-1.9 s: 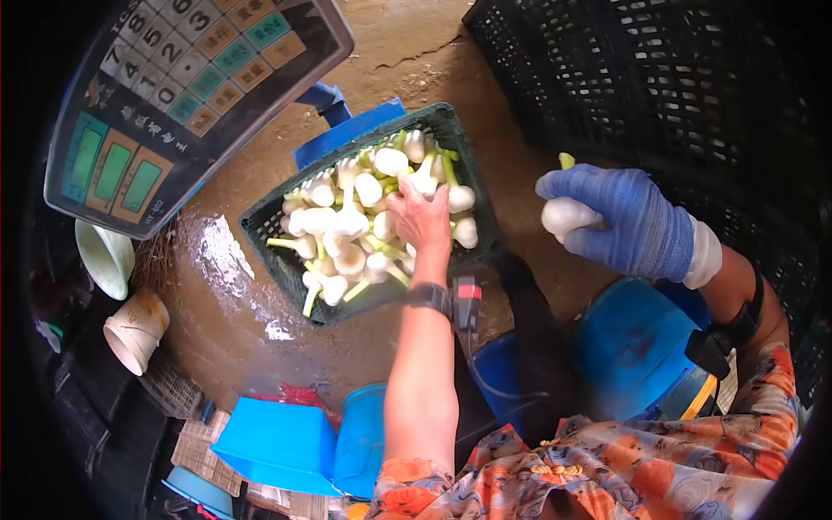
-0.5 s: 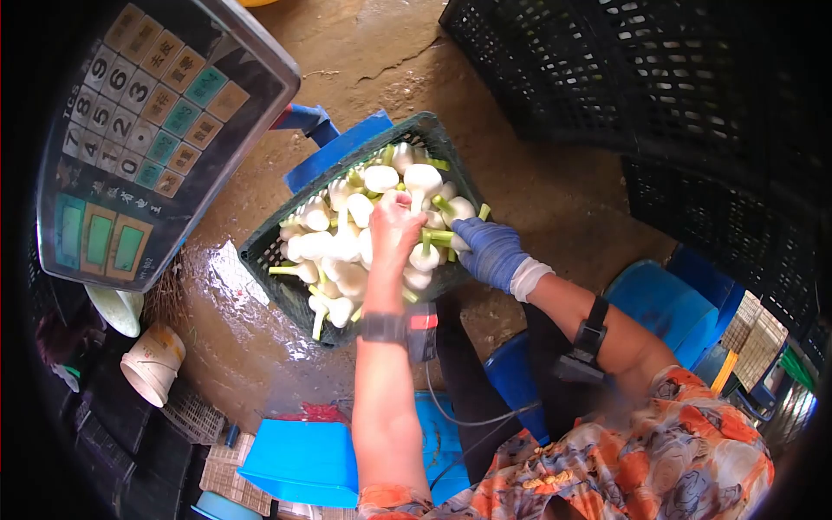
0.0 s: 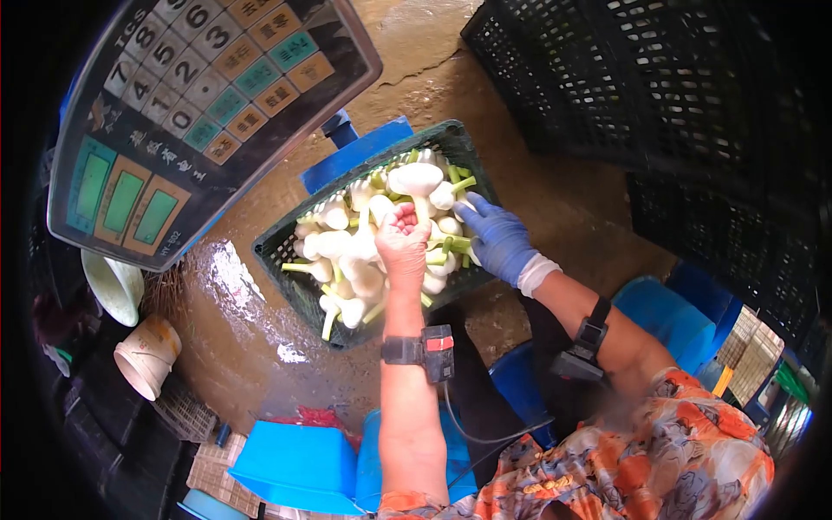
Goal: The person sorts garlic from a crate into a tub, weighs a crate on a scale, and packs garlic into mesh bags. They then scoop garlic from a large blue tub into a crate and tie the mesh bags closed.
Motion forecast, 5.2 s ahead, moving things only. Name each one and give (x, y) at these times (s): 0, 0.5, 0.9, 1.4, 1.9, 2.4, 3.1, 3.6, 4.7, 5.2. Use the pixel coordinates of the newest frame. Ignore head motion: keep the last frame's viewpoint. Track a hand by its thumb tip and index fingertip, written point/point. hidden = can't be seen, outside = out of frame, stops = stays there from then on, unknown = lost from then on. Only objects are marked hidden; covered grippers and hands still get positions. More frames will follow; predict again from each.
dark green crate of garlic: (377, 237) (377, 237) (377, 237) (377, 237) (377, 237) (377, 251) (402, 332) (424, 506) hidden hidden
white garlic bulb with stem: (415, 181) (429, 194) (429, 194) (429, 194) (429, 194) (429, 194) (429, 194) (429, 194) hidden hidden
left hand: (430, 220)/(416, 205) (443, 241)/(420, 222) (371, 252)/(341, 237) (303, 290)/(268, 287) (327, 373)/(314, 374) (311, 317)/(303, 308) (317, 404)/(311, 392) outside unknown
right hand: (477, 234)/(460, 206) (496, 260)/(491, 230) (473, 265)/(470, 245) (472, 274)/(469, 248) (520, 258)/(527, 229) (474, 240)/(483, 228) (517, 330)/(518, 320) outside/(589, 500) unknown

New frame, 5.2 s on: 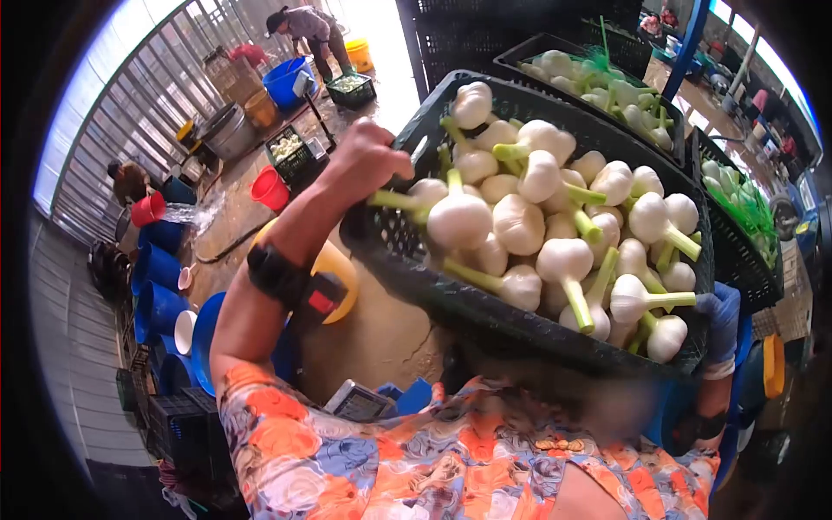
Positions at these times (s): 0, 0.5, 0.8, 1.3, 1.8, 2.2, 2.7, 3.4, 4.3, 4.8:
dark green crate of garlic: (546, 227) (506, 188) (497, 185) (546, 206) (566, 231) (546, 220) (623, 245) hidden (625, 225) (625, 225)
left hand: (403, 173)/(395, 169) (430, 131)/(426, 130) (420, 139)/(414, 138) (424, 137)/(417, 136) (363, 118)/(394, 122) (403, 150)/(407, 134) (594, 200)/(600, 184) (740, 326)/(749, 316) (750, 212)/(747, 205) (753, 207)/(751, 203)
right hand: (700, 302)/(694, 297) (663, 277)/(659, 274) (662, 274)/(655, 261) (665, 268)/(658, 271) (684, 240)/(686, 226) (679, 253)/(683, 228) (682, 268)/(684, 238) (648, 478)/(640, 480) unknown

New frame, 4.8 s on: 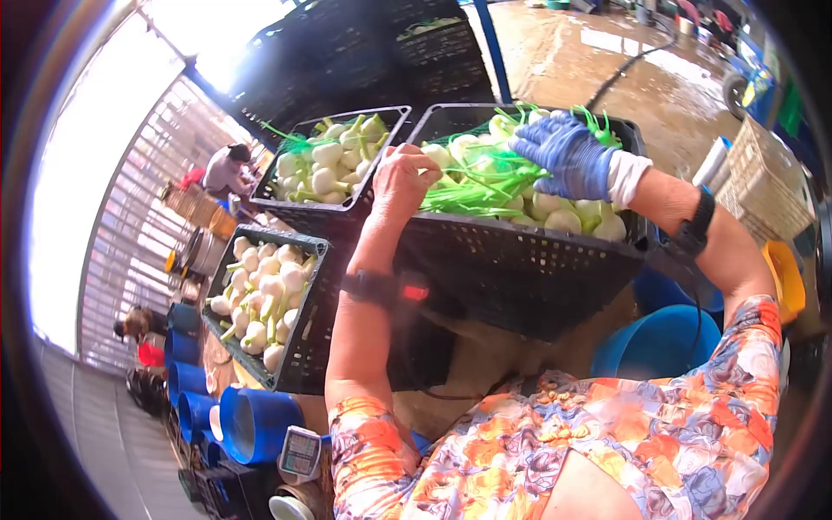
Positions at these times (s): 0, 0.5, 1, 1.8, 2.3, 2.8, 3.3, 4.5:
green plastic tie strip: hidden (515, 162) (471, 214) (380, 322) (356, 283) (373, 261) (362, 291) (316, 320)
left hand: (436, 177)/(436, 173) (239, 395)/(232, 399) (275, 451)/(276, 450) (238, 399)/(224, 388) (262, 346)/(261, 336) (272, 383)/(286, 369) (271, 395)/(277, 386) (253, 396)/(254, 395)
right hand: (541, 178)/(512, 138) (547, 161)/(518, 149) (302, 485)/(270, 416) (364, 287)/(386, 325) (345, 272)/(341, 298) (356, 249)/(361, 260) (344, 276)/(344, 278) (298, 327)/(307, 340)

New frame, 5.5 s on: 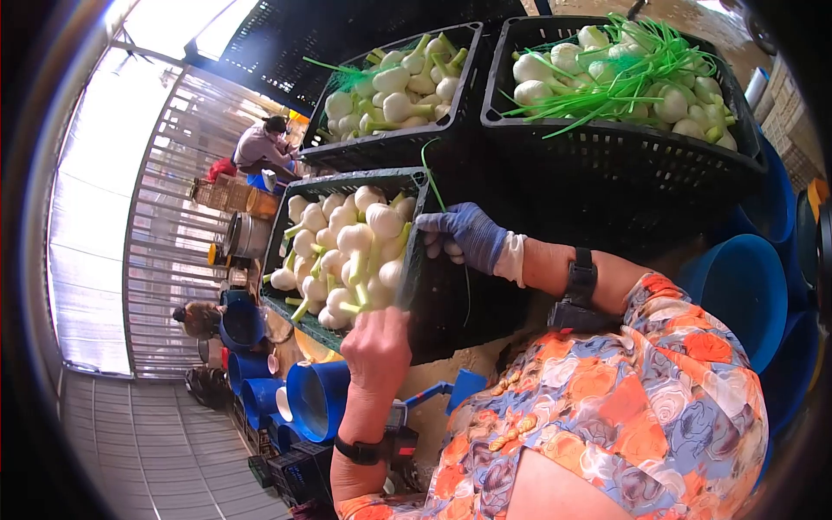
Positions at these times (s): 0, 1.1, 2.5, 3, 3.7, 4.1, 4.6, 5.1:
green plastic tie strip: (450, 227) (444, 201) (460, 176) (473, 190) (461, 156) (333, 150) (356, 170) (334, 177)
green mesh bag: (400, 292) (419, 257) (431, 217) (423, 211) (422, 197) (330, 311) (355, 324) (362, 349)
left hand: (401, 319)/(396, 321) (388, 267)/(387, 260) (428, 251)/(419, 250) (413, 161)/(410, 165) (420, 163)/(411, 174) (339, 168)/(342, 174) (228, 287)/(228, 287) (270, 300)/(283, 300)
right hand: (423, 215)/(431, 236) (421, 217)/(432, 239) (437, 174)/(436, 187) (455, 167)/(460, 194) (444, 144)/(442, 161) (336, 186)/(353, 193) (344, 200)/(362, 212) (344, 204)/(363, 219)

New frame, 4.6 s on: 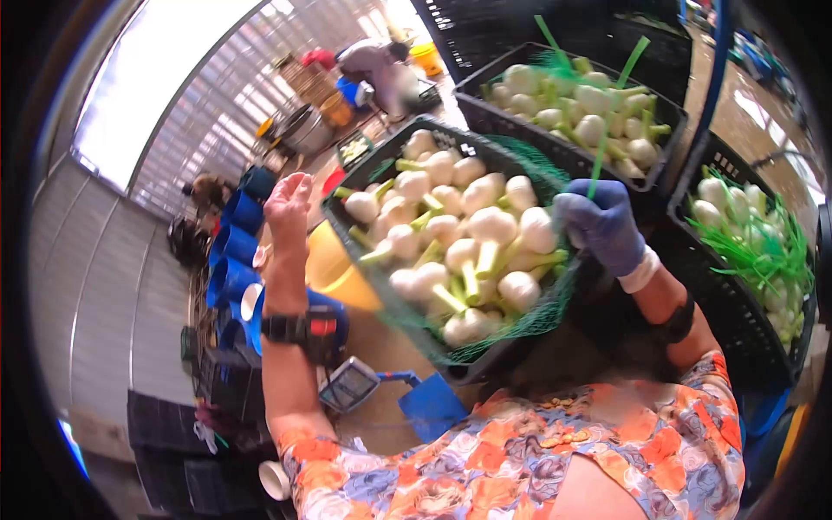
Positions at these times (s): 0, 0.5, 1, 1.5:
green plastic tie strip: (594, 182) (558, 165) (555, 159) (564, 169)
green mesh bag: (501, 335) (469, 340) (439, 330) (406, 301)
left hand: (308, 178)/(305, 177) (329, 214)/(341, 222) (330, 224)/(341, 228) (320, 220)/(324, 217)
right hand: (561, 198)/(566, 223) (539, 195)/(542, 221) (539, 191)/(543, 216) (538, 189)/(542, 214)

